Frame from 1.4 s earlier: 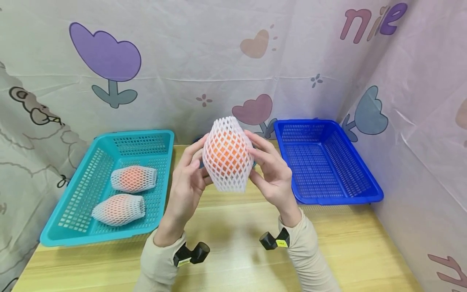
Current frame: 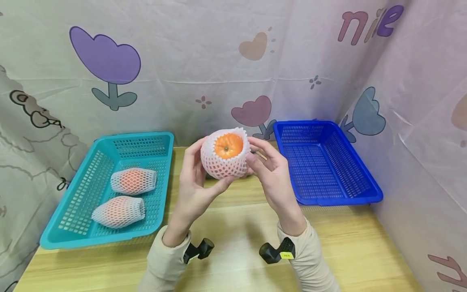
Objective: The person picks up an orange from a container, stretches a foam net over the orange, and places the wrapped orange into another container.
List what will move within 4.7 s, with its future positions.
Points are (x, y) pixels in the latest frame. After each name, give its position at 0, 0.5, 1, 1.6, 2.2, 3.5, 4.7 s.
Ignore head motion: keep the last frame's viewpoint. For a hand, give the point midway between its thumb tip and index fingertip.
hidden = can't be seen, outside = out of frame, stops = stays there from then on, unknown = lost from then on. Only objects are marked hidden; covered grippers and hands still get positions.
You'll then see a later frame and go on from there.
orange wrapped in white foam net: (225, 153) (223, 155) (223, 157) (223, 158) (230, 171) (194, 178) (134, 146)
left hand: (216, 159) (216, 157) (216, 158) (217, 161) (223, 174) (182, 177) (120, 140)
right hand: (242, 146) (238, 151) (236, 155) (236, 156) (243, 162) (199, 176) (136, 135)

